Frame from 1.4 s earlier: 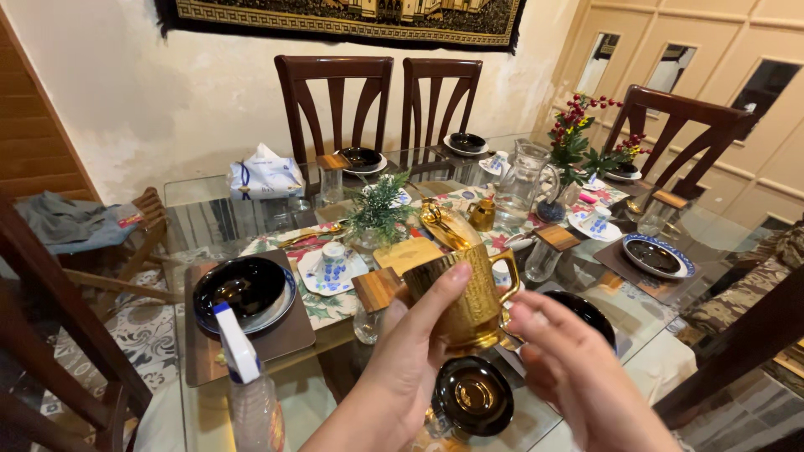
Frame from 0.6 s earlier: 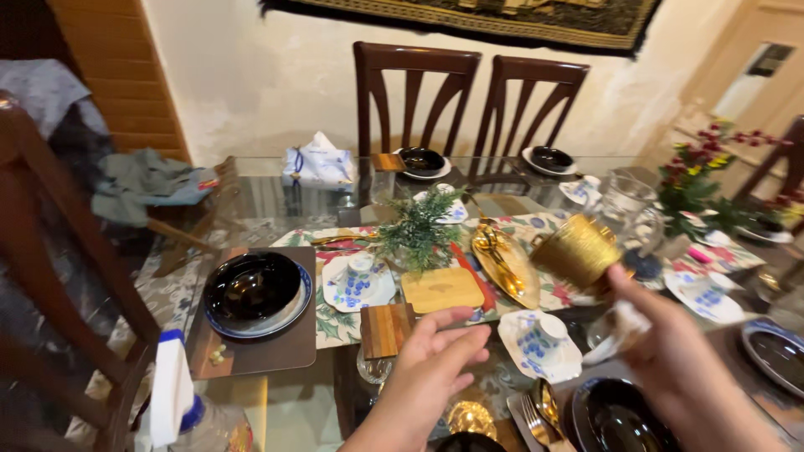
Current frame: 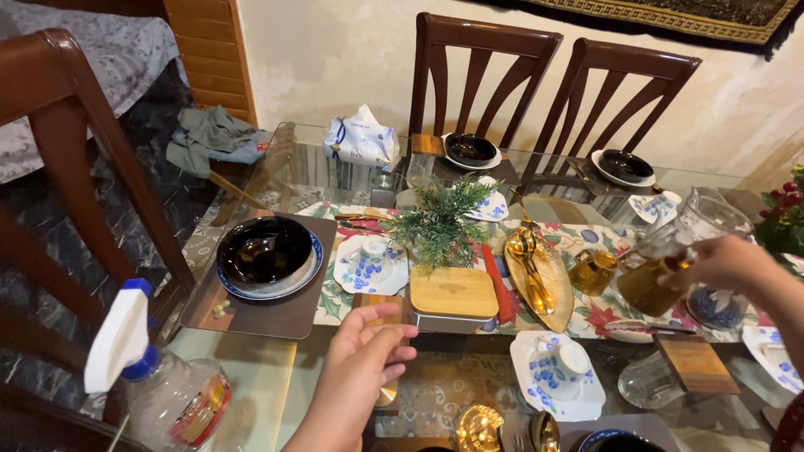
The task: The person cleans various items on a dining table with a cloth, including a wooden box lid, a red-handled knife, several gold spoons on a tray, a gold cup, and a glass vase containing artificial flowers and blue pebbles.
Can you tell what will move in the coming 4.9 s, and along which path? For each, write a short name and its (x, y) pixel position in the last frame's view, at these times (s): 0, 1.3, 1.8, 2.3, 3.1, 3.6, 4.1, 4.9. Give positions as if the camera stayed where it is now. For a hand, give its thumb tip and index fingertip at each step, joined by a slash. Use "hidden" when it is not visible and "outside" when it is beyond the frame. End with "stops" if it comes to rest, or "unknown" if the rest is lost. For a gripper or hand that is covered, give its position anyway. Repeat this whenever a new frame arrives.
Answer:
gold cup: (652, 286) (603, 285) (606, 295) (610, 300) (606, 289) (611, 295) stops
gold cup: (593, 271) (593, 271) (593, 271) (593, 271) (593, 271) (586, 260) (574, 259) (579, 217)
left hand: (395, 330)/(395, 315) (405, 339)/(403, 325) (401, 340)/(400, 330) (397, 345)/(399, 332) (404, 346)/(408, 336) (400, 339)/(408, 328) (401, 345)/(409, 332) (415, 344)/(425, 336)
right hand: (669, 286)/(694, 263) (605, 279)/(644, 286) (606, 293)/(640, 290) (617, 309)/(630, 275) (603, 283)/(636, 288) (581, 254)/(601, 237) (579, 258)/(595, 242) (603, 232)/(609, 225)

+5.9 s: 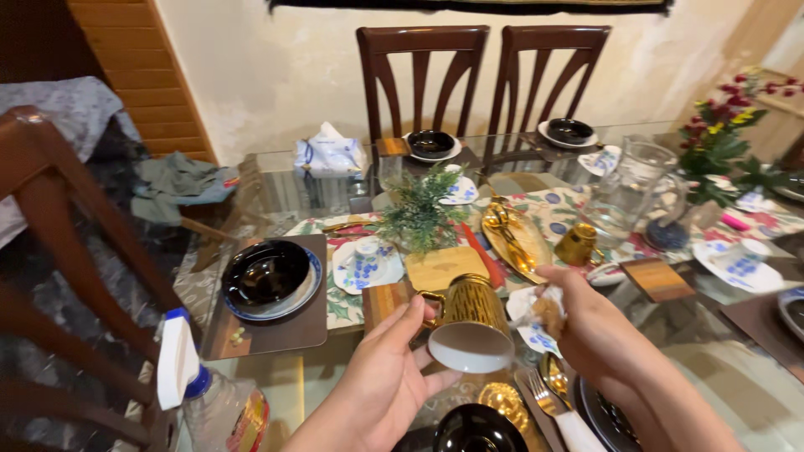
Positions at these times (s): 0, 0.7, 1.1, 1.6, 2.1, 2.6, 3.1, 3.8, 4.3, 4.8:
gold cup: (471, 326) (557, 367) (580, 397) (587, 393) (567, 378) (563, 369) (540, 345) (510, 352) (495, 341) (505, 343)
white wiping tissue: (543, 311) (579, 348) (600, 375) (634, 370) (618, 386) (633, 361) (626, 351) (505, 379) (496, 372) (624, 366)
left hand: (412, 300)/(430, 315) (529, 337)/(550, 359) (561, 372)/(595, 368) (544, 362)/(570, 387) (496, 341)/(524, 363) (521, 335)/(537, 346) (492, 315)/(523, 329) (483, 346)/(498, 348) (474, 346)/(462, 351) (489, 336)/(477, 343)
right hand: (539, 268)/(517, 282) (595, 367)/(599, 346) (611, 394)/(613, 366) (639, 394)/(640, 374) (636, 407)/(650, 383) (641, 391)/(634, 365) (619, 388)/(626, 367) (517, 402)/(509, 372) (515, 404)/(505, 366) (646, 359)/(640, 335)

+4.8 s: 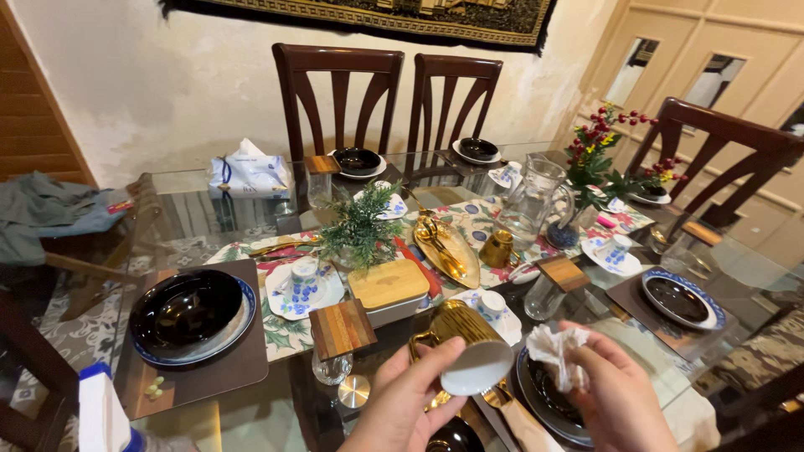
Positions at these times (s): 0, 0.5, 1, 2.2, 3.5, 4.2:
gold cup: (467, 347) (460, 318) (470, 305) (487, 318) (520, 306) (525, 313)
white wiping tissue: (558, 352) (476, 323) (488, 295) (538, 280) (545, 289) (548, 296)
left hand: (451, 342)/(438, 352) (485, 351)/(454, 304) (493, 343)/(473, 336) (495, 366)/(492, 355) (510, 367)/(508, 358) (507, 370)/(508, 355)
right hand: (574, 343)/(567, 323) (488, 328)/(482, 309) (496, 303)/(488, 282) (531, 286)/(529, 271) (544, 297)/(537, 282) (574, 306)/(561, 303)

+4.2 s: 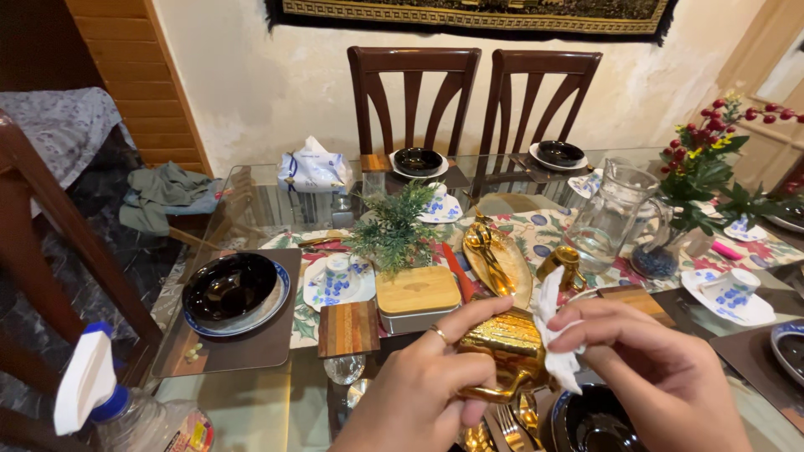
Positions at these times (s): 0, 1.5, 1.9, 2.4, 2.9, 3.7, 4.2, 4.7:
gold cup: (505, 347) (482, 343) (486, 348) (483, 347) (475, 345) (492, 374) (535, 197) (526, 239)
white wiping tissue: (555, 330) (532, 330) (533, 330) (551, 336) (547, 335) (541, 340) hidden hidden
left hand: (473, 409)/(470, 393) (494, 386)/(465, 378) (496, 391)/(471, 385) (493, 388)/(467, 379) (480, 385)/(464, 380) (484, 377)/(482, 330) (402, 333)/(399, 321) (363, 330)/(368, 326)
right hand: (587, 349)/(569, 342) (545, 330)/(535, 307) (549, 329)/(545, 307) (559, 335)/(549, 312) (555, 341)/(540, 322) (524, 361)/(510, 327) (536, 184)/(570, 191) (523, 232)/(553, 232)

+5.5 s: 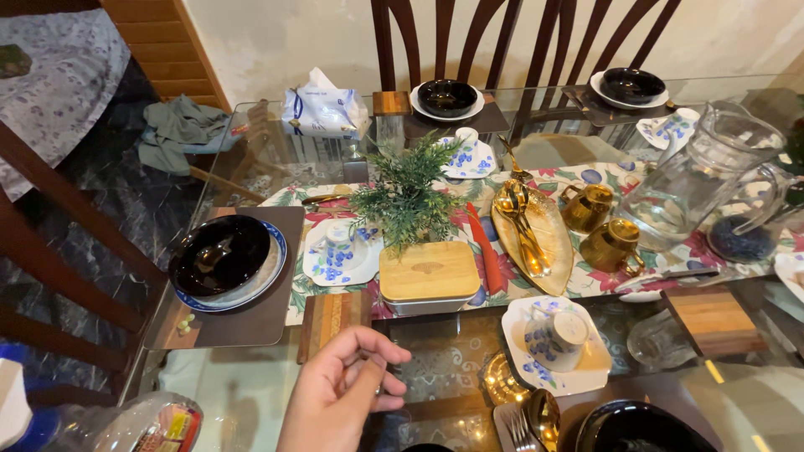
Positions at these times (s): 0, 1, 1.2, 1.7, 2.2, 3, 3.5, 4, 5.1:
glass vase with artificial flowers and blue pebbles: (773, 207) outside outside outside outside hidden hidden hidden hidden
left hand: (381, 358)/(391, 353) (407, 368)/(416, 348) (471, 377)/(492, 381) outside/(364, 339) outside unknown
right hand: (711, 220)/(729, 225) outside outside (351, 391)/(369, 343) outside outside outside unknown

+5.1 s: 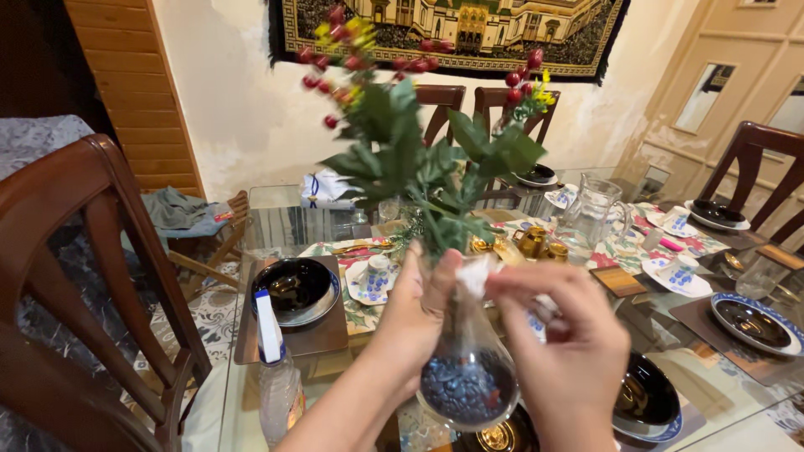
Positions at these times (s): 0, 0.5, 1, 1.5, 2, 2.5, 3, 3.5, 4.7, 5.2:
white wiping tissue: (480, 274) (481, 278) (490, 280) (499, 331) (520, 322) (503, 331) (523, 412) (539, 311) hidden (523, 326)
glass vase with artificial flowers and blue pebbles: (462, 314) (461, 294) (471, 294) (453, 279) (467, 296) (459, 300) (456, 288) (470, 269) (478, 292) (468, 291)
left hand: (447, 251)/(439, 237) (440, 237)/(424, 229) (437, 232)/(462, 242) (438, 217)/(449, 229) (468, 236)/(461, 228) (464, 238)/(441, 227) (406, 219)/(469, 230) (499, 234)/(451, 205) (503, 247)/(487, 210) (504, 249)/(454, 214)
right hand: (493, 295)/(496, 276) (499, 293)/(501, 276) (511, 293)/(509, 277) (517, 359)/(510, 335) (511, 326)/(512, 313) (512, 347)/(512, 325) (526, 335)/(470, 321) (549, 332)/(526, 298) (529, 367)/(486, 314) (444, 387)/(506, 292)

